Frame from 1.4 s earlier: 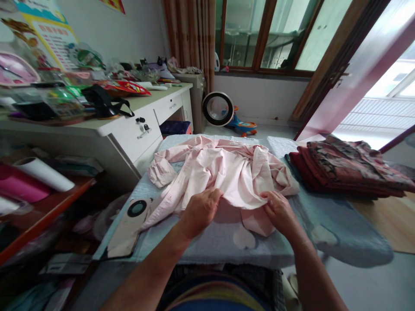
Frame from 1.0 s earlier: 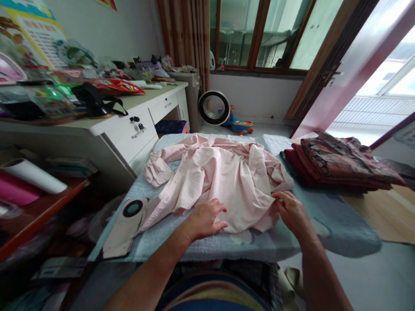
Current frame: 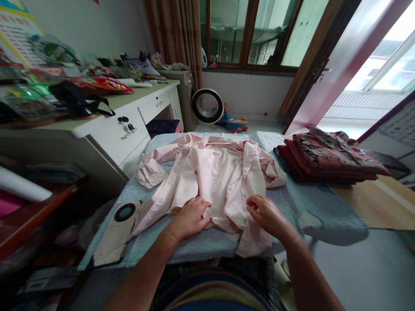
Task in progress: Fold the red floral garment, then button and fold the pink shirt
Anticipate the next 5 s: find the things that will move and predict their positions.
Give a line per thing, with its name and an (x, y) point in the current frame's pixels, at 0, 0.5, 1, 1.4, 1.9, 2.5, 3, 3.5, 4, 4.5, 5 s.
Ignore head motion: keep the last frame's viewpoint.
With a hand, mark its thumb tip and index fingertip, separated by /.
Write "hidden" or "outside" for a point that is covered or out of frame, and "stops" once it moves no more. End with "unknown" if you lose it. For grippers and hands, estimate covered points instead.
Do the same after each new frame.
left hand: (208, 220)/(213, 208) (198, 211)/(206, 204) (208, 210)/(216, 200) (163, 210)/(166, 203) (157, 182)/(158, 180) (191, 204)/(196, 205) (180, 212)/(184, 197) (171, 204)/(175, 191) (162, 162)/(159, 149) (204, 212)/(205, 203) (194, 217)/(202, 219)
right hand: (249, 208)/(247, 209) (253, 217)/(252, 220) (245, 185)/(243, 184) (204, 239)/(202, 208) (221, 218)/(216, 223) (243, 209)/(248, 220) (228, 221)/(230, 219) (210, 226)/(203, 227) (207, 256)/(201, 248) (246, 231)/(242, 224) (255, 194)/(254, 200)

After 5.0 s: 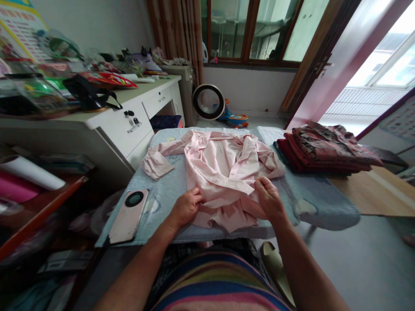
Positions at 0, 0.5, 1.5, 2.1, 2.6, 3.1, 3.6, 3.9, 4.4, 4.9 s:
left hand: (199, 203)/(206, 205) (197, 195)/(205, 196) (217, 196)/(206, 183) (225, 195)/(227, 191) (226, 192)/(226, 188) (217, 180)/(220, 178) (217, 186)/(221, 180) (218, 185)/(217, 183) (212, 181)/(215, 179) (212, 184)/(216, 181)
right hand: (255, 181)/(254, 187) (238, 213)/(240, 218) (225, 194)/(222, 195) (247, 201)/(246, 203) (260, 214)/(261, 216) (260, 205)/(256, 204) (265, 221)/(257, 222) (233, 184)/(229, 187) (222, 184)/(220, 184) (222, 184)/(221, 184)

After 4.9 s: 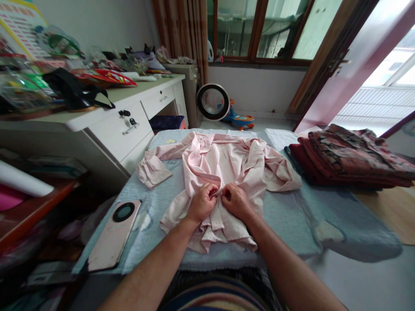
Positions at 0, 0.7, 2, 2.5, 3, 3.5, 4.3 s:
left hand: (213, 197)/(218, 193) (220, 194)/(221, 194) (224, 195)/(224, 194) (224, 198)/(223, 197) (224, 198)/(223, 198) (223, 193)/(221, 194) (224, 197)/(222, 197)
right hand: (225, 196)/(224, 197) (224, 197)/(224, 200) (226, 195)/(224, 194) (223, 194)/(225, 191) (226, 194)/(225, 189) (224, 193)/(223, 187) (224, 199)/(221, 193)

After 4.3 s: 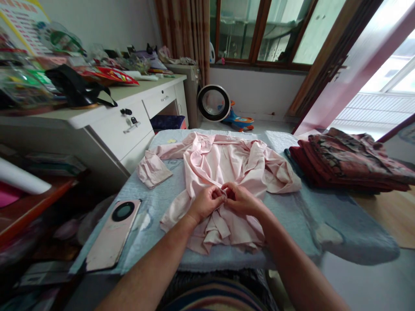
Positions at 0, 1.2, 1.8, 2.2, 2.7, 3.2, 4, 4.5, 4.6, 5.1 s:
left hand: (225, 198)/(223, 198) (218, 203)/(222, 202) (218, 183)/(212, 185) (211, 181)/(211, 181) (224, 177)/(223, 176) (225, 179)/(223, 182) (226, 179)/(228, 179) (229, 180)/(228, 181) stops
right hand: (225, 199)/(222, 194) (234, 176)/(231, 169) (227, 184)/(225, 183) (228, 183)/(227, 184) (229, 180)/(229, 181) stops

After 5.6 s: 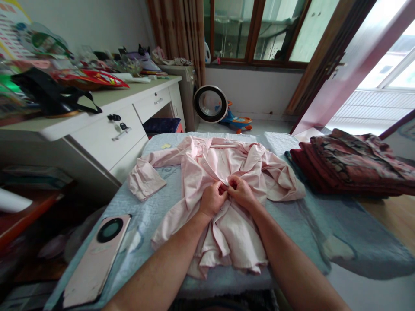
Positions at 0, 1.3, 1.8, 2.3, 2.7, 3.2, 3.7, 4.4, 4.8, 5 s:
left hand: (227, 192)/(227, 191) (221, 178)/(216, 180) (219, 183)/(219, 178) (222, 186)/(226, 181) (225, 183)/(228, 177) (225, 184)/(227, 184) stops
right hand: (229, 188)/(231, 188) (231, 193)/(222, 188) (235, 181)/(230, 181) (232, 182)/(231, 183) stops

